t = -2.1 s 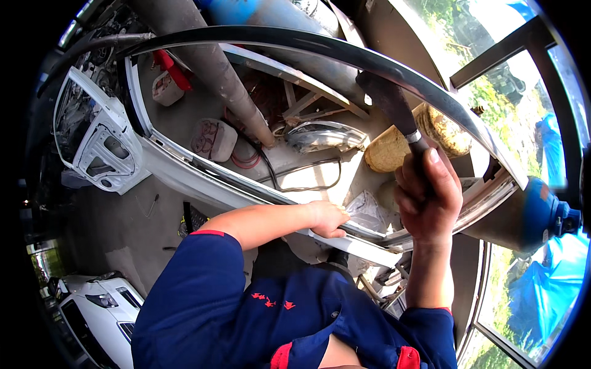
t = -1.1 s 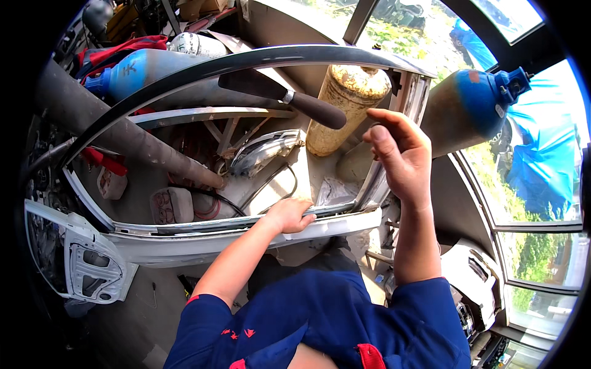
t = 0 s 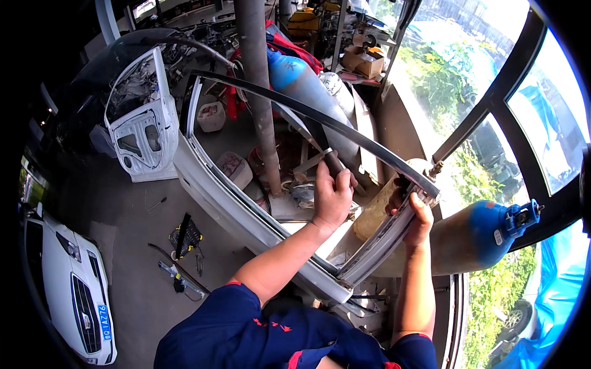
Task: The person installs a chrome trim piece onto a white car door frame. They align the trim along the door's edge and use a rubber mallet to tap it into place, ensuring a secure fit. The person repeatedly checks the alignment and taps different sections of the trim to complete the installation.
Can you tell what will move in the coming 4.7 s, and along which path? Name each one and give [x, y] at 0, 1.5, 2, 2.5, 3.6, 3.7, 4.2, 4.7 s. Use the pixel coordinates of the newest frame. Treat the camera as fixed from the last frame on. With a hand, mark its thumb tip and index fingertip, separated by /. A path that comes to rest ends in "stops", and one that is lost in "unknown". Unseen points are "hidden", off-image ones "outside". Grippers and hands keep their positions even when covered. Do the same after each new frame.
putty knife with dark handle: [327, 150] [216, 217] [212, 228] [213, 235] [217, 220] [210, 223] [209, 224] [216, 219]
white car door with chrome window trim: [254, 220] [239, 275] [216, 273] [217, 278] [222, 267] [222, 269] [255, 284] [262, 273]
left hand: [346, 170]/[342, 158] [231, 233]/[216, 209] [220, 240]/[204, 218] [204, 246]/[201, 224] [219, 228]/[212, 211] [216, 229]/[206, 214] [216, 232]/[209, 216] [219, 232]/[212, 214]
right hand: [415, 195]/[399, 179] [191, 154]/[191, 175] [183, 158]/[187, 180] [182, 172]/[184, 190] [197, 164]/[195, 179] [195, 165]/[192, 180] [202, 168]/[199, 176] [208, 167]/[200, 176]

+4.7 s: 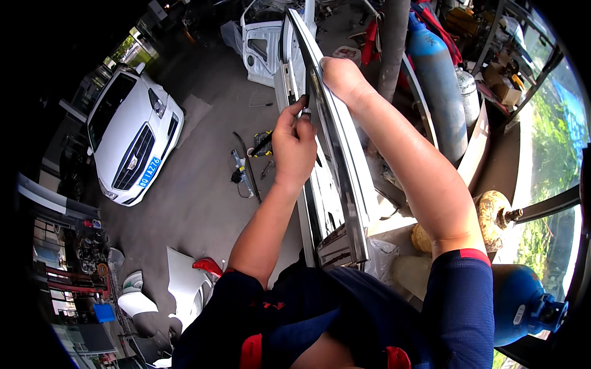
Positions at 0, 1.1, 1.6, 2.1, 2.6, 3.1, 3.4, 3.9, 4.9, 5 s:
putty knife with dark handle: [306, 109] [306, 112] [297, 107] [339, 100] [411, 92] [442, 107] [445, 118] [452, 105] [442, 111] [444, 117]
white car door with chrome window trim: [314, 180] [315, 185] [319, 175] [323, 183] [329, 157] [343, 130] [350, 105] [341, 132] [348, 123] [348, 127]
left hand: [302, 120]/[305, 105] [308, 117]/[308, 103] [298, 112]/[306, 99] [341, 109]/[340, 91] [414, 100]/[420, 100] [446, 116]/[449, 114] [448, 121]/[456, 121] [487, 161]/[500, 141] [492, 168]/[491, 166] [492, 166]/[491, 166]
right hand: [322, 67]/[312, 74] [326, 69]/[316, 76] [313, 75]/[307, 75] [366, 64]/[352, 79] [482, 191]/[455, 181] [498, 209]/[485, 192] [460, 217]/[470, 210] [439, 125]/[447, 121] [417, 135]/[430, 128] [412, 140]/[426, 129]

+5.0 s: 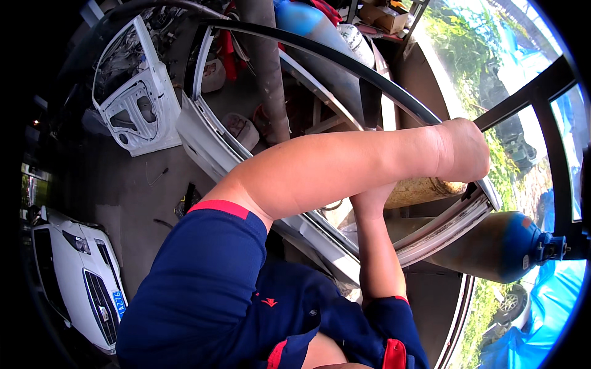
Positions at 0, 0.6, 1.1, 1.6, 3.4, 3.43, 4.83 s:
putty knife with dark handle: [371, 113] [373, 119] [378, 127] [386, 137] [384, 127] [384, 127] [392, 114]
white car door with chrome window trim: [284, 223] [234, 167] [287, 201] [259, 178] [270, 179] stops
left hand: [460, 163]/[458, 162] [464, 164]/[464, 165] [344, 196]/[346, 183] [317, 237]/[332, 224] [323, 235]/[339, 224] [323, 235]/[339, 225] [331, 230]/[346, 220]
right hand: [347, 160]/[356, 139] [361, 148]/[375, 127] [373, 155]/[380, 134] [388, 150]/[391, 135] [386, 138]/[384, 125] [386, 139]/[384, 126] [394, 119]/[391, 109]

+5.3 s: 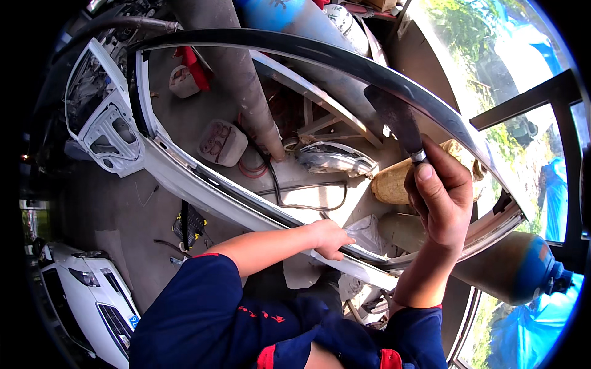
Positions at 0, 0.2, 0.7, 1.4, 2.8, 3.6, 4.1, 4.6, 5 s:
putty knife with dark handle: [413, 148] [378, 150] [384, 140] [392, 132] [363, 112] [370, 110] [377, 102] [358, 87] [373, 117]
left hand: [336, 258]/[350, 243] [340, 260]/[352, 247] [340, 254]/[353, 239] [348, 253]/[352, 241] [346, 244]/[356, 230] [352, 241]/[354, 231] [349, 241]/[357, 226] [341, 234]/[353, 220] [345, 233]/[352, 215]
right hand: [419, 167]/[406, 133] [372, 173]/[381, 136] [385, 158]/[385, 125] [397, 150]/[388, 116] [361, 126]/[363, 96] [370, 122]/[368, 95] [380, 113]/[369, 89] [362, 102]/[350, 84] [502, 184]/[504, 173]

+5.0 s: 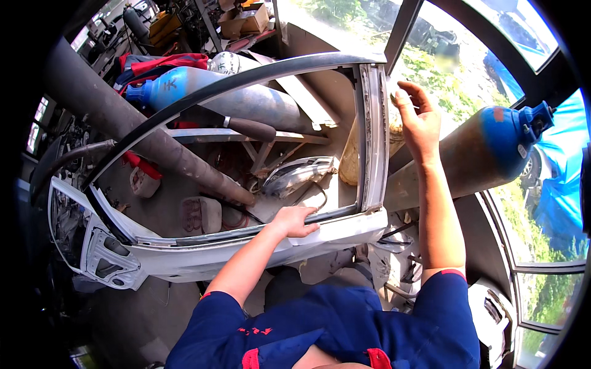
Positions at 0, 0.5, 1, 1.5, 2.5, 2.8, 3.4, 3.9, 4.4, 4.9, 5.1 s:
white car door with chrome window trim: [240, 247] [308, 250] [266, 247] [257, 254] [327, 232] [330, 227] [335, 218] [343, 208] [347, 205] [350, 195] [352, 190]
left hand: [315, 227]/[315, 209] [265, 184]/[292, 174] [309, 242]/[297, 215] [316, 259]/[314, 244] [308, 67]/[318, 49] [320, 61]/[329, 45] [322, 59]/[328, 46] [328, 55]/[329, 44] [332, 59]/[335, 46] [335, 60]/[344, 45] [345, 62]/[347, 46]
right hand: [394, 92]/[393, 82] [361, 84]/[334, 93] [383, 77]/[357, 87] [386, 80]/[357, 89] [354, 89]/[332, 99] [358, 87]/[337, 93] [359, 58]/[348, 51] [365, 56]/[352, 49] [362, 57]/[350, 49] [361, 61]/[349, 48] [369, 58]/[355, 49]

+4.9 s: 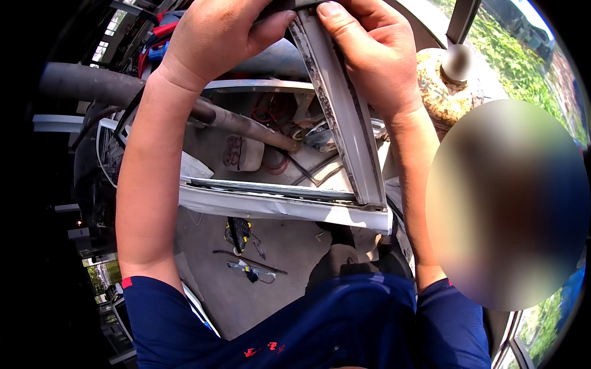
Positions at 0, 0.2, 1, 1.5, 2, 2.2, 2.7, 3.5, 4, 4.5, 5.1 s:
white car door with chrome window trim: [268, 202] [265, 199] [260, 201] [264, 198] [269, 196] [271, 198] [268, 201] [244, 213] [241, 211] stops
left hand: [282, 13]/outside [290, 13]/outside [285, 13]/outside [288, 12]/outside [296, 6]/outside [292, 6]/outside [288, 7]/outside [255, 23]/[246, 6] [238, 37]/[227, 19] [241, 35]/[231, 15] [241, 28]/[230, 11]
right hand: [322, 5]/outside outside [317, 8]/outside [316, 6]/outside [312, 1]/outside outside outside [313, 8]/outside [311, 7]/outside [289, 18]/outside [293, 4]/outside

